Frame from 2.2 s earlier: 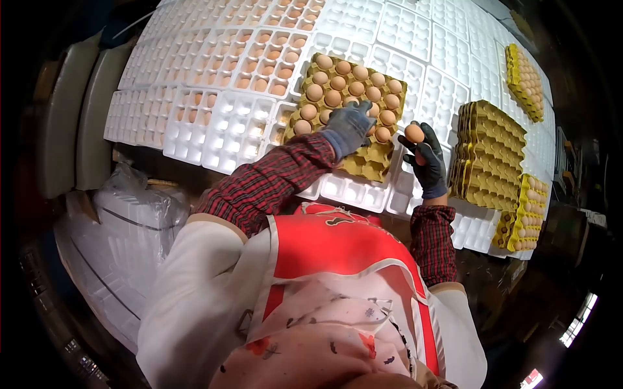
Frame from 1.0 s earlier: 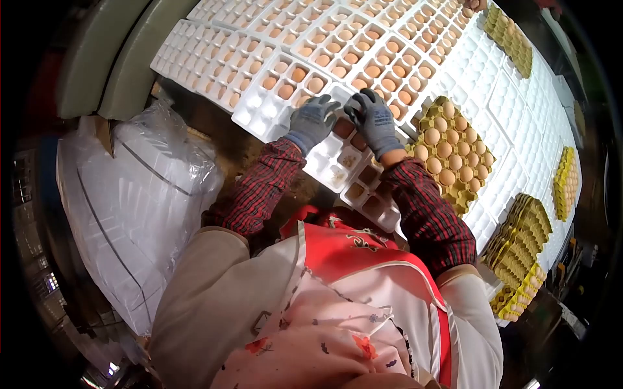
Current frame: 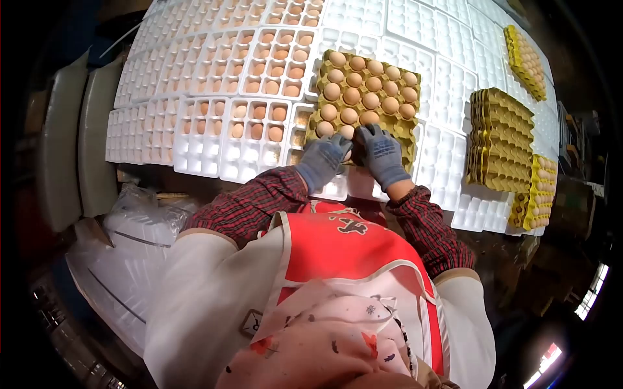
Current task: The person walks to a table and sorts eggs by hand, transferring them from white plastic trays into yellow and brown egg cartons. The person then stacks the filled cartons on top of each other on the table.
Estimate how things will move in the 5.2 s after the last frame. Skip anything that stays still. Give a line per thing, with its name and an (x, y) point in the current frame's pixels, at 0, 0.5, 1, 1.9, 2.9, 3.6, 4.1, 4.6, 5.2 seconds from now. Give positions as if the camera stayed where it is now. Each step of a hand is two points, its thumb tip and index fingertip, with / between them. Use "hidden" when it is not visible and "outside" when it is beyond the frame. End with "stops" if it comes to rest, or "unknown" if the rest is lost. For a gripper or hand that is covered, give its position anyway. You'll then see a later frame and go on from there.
handful of brown eggs: (346, 146) (348, 116) (230, 163) hidden hidden hidden hidden hidden hidden
handful of brown eggs: (366, 134) (374, 108) (271, 164) hidden hidden hidden hidden hidden hidden
handful of brown eggs: hidden hidden hidden (345, 114) (352, 91) (296, 74) (202, 146) (179, 150) hidden
handful of brown eggs: hidden hidden hidden (319, 128) (325, 125) (229, 151) (183, 167) hidden hidden
left hand: (342, 165)/(342, 149) (344, 134)/(344, 122) (233, 178)/(230, 159) (298, 145)/(296, 123) (335, 126)/(338, 110) (319, 135)/(317, 128) (186, 159)/(177, 156) (172, 154)/(165, 149) (336, 102)/(338, 81)
right hand: (362, 146)/(363, 133) (373, 126)/(374, 111) (279, 171)/(273, 156) (343, 127)/(342, 109) (354, 97)/(355, 86) (298, 66)/(288, 62) (205, 155)/(195, 143) (189, 151)/(176, 140) (409, 121)/(407, 100)

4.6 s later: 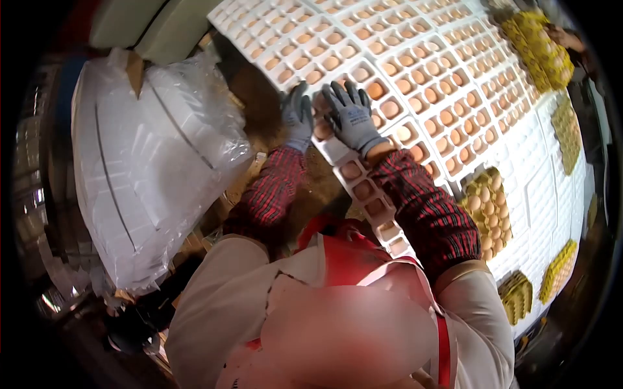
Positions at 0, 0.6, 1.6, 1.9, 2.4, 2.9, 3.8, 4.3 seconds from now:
handful of brown eggs: hidden (487, 199) (495, 184) (450, 181) (381, 208) (405, 208) hidden hidden
handful of brown eggs: hidden (488, 256) (506, 242) (507, 234) (429, 229) hidden hidden hidden
handful of brown eggs: hidden hidden hidden hidden hidden (506, 235) (520, 248) (529, 244)
handful of brown eggs: hidden hidden hidden hidden hidden (495, 220) (498, 217) (510, 217)
left hand: (310, 99)/(306, 85) (470, 215)/(485, 206) (481, 190)/(483, 184) (451, 195)/(449, 172) (383, 211)/(394, 201) (412, 212)/(416, 198) (492, 220)/(501, 210) (507, 225)/(512, 213)
right hand: (331, 117)/(329, 93) (482, 263)/(495, 252) (509, 241)/(516, 233) (508, 238)/(512, 233) (433, 238)/(434, 218) (428, 211)/(438, 185) (509, 243)/(515, 237) (523, 239)/(525, 227)

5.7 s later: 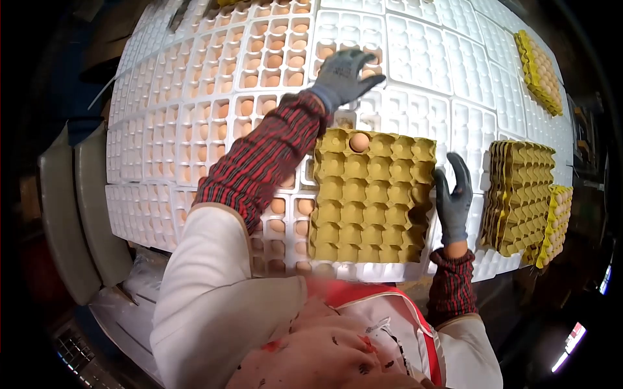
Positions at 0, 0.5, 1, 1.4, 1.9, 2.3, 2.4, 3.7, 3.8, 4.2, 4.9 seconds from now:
olive-brown pulp egg tray: (372, 194) (373, 198) (547, 203) (537, 196) (521, 183) (532, 184) (541, 168) (533, 100) (533, 100) (533, 100) hidden
stack of olive-brown egg trays: (519, 197) (519, 197) (519, 197) (519, 197) (530, 199) (540, 197) (547, 183) (527, 115) stops
yellow egg tray: (556, 226) (556, 226) (556, 226) (556, 226) (556, 226) (556, 226) (556, 226) (549, 230) (526, 229) (474, 213) (473, 206)
brown egg: (359, 142) (350, 101) (420, 152) hidden hidden hidden hidden hidden hidden hidden hidden
handful of brown eggs: hidden hidden hidden hidden hidden hidden hidden hidden hidden (454, 257) (444, 234)
left hand: (377, 86)/(368, 61) (357, 105)/(354, 85) (448, 215)/(449, 183) (529, 227)/(508, 197) (509, 223)/(503, 199) (525, 224)/(522, 201) (533, 210)/(529, 188) (550, 246)/(540, 222) (523, 254)/(512, 234) (456, 269)/(449, 248) (443, 244)/(448, 234)
right hand: (435, 172)/(447, 156) (421, 220)/(434, 201) (564, 224)/(569, 211) (556, 206)/(557, 195) (549, 200)/(549, 189) (567, 204)/(554, 195) (573, 196)/(561, 186) (558, 255)/(559, 244) (543, 251)/(547, 238) (505, 229)/(514, 215) (459, 242)/(462, 232)

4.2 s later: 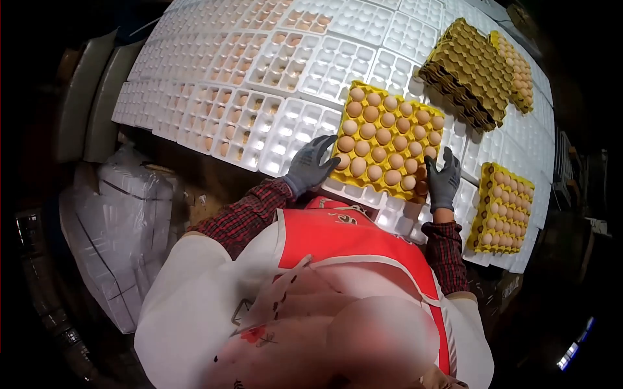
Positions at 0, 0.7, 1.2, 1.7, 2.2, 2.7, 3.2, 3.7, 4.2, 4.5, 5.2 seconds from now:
handful of brown eggs: (344, 153) (343, 139) (346, 113) (230, 151) (234, 114) hidden hidden hidden hidden hidden hidden
handful of brown eggs: hidden (366, 140) (369, 120) (255, 152) (258, 121) hidden hidden hidden hidden hidden hidden
handful of brown eggs: hidden hidden hidden hidden hidden (371, 164) (398, 174) (378, 146) (332, 134) (248, 100) hidden
handful of brown eggs: hidden hidden hidden hidden hidden (414, 181) (437, 188) (433, 163) (401, 147) (261, 117) hidden
left hand: (344, 165)/(340, 144) (343, 151)/(346, 139) (348, 131)/(349, 117) (241, 157)/(231, 145) (245, 116)/(245, 105) (353, 166)/(360, 148) (395, 185)/(397, 170) (385, 157)/(387, 144) (338, 144)/(330, 129) (253, 109)/(251, 96) (270, 50)/(269, 40)
right hand: (422, 160)/(437, 151) (359, 152)/(362, 142) (366, 136)/(368, 123) (262, 158)/(256, 142) (264, 129)/(262, 112) (411, 189)/(418, 173) (430, 188)/(434, 177) (434, 172)/(433, 155) (397, 157)/(401, 141) (270, 126)/(266, 110) (260, 90)/(265, 73)

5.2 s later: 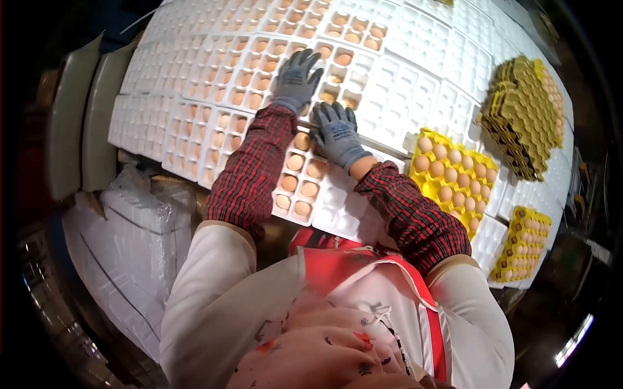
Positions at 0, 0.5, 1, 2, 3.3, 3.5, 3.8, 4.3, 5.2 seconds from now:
handful of brown eggs: hidden (425, 154) (430, 149) (349, 92) hidden hidden hidden hidden hidden
handful of brown eggs: hidden (451, 192) (458, 161) (413, 116) hidden hidden hidden hidden hidden
handful of brown eggs: hidden hidden hidden hidden (459, 203) (468, 209) (475, 203) (461, 181) (404, 38)
handful of brown eggs: hidden hidden hidden hidden (477, 226) (496, 225) (485, 209) (489, 188) (432, 47)
left hand: (319, 72)/(315, 57) (419, 179)/(427, 162) (430, 180)/(440, 161) (349, 93)/(349, 87) (453, 229)/(460, 216) (475, 221)/(475, 212) (476, 212)/(479, 200) (459, 197)/(460, 186) (410, 40)/(413, 33)
right hand: (312, 132)/(317, 109) (445, 205)/(448, 191) (447, 175)/(450, 168) (418, 122)/(413, 112) (473, 236)/(480, 221) (497, 226)/(497, 213) (484, 216)/(491, 201) (487, 196)/(489, 187) (427, 46)/(433, 37)

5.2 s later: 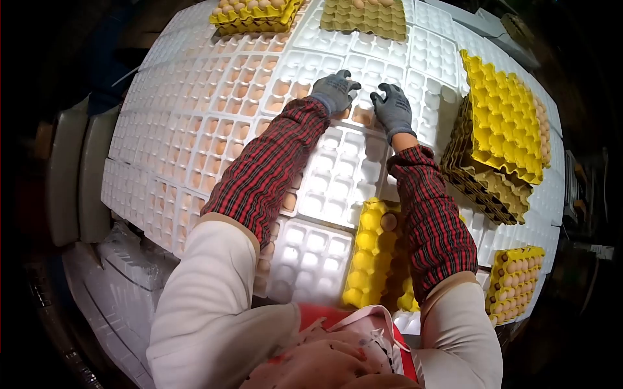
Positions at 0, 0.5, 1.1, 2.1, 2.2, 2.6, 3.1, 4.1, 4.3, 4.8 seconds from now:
yellow egg tray: (399, 255) (399, 255) (399, 255) (399, 255) (399, 255) (399, 255) (400, 257) (510, 111) (535, 135) (545, 134)
yellow egg tray: (503, 117) (503, 117) (503, 117) (503, 117) (503, 117) (503, 117) (503, 117) (516, 127) (542, 151) (553, 150)
handful of brown eggs: hidden (393, 222) (415, 230) (426, 202) (373, 178) (328, 155) (334, 156) hidden hidden hidden
handful of brown eggs: hidden (440, 249) (463, 267) (468, 226) (428, 204) (352, 153) (374, 167) hidden hidden hidden
left hand: (352, 98)/(357, 88) (392, 118)/(389, 101) (421, 237)/(423, 223) (425, 215)/(421, 198) (379, 188)/(373, 166) (333, 163)/(337, 149) (367, 206)/(359, 179) (491, 86)/(477, 62) (513, 98)/(507, 78) (526, 117)/(524, 119)
right hand: (371, 102)/(378, 88) (463, 219)/(469, 205) (453, 265)/(458, 255) (465, 230)/(462, 216) (429, 213)/(429, 195) (354, 148)/(351, 136) (453, 270)/(463, 263) (542, 141)/(539, 135) (564, 179)/(558, 171) (593, 191)/(588, 177)

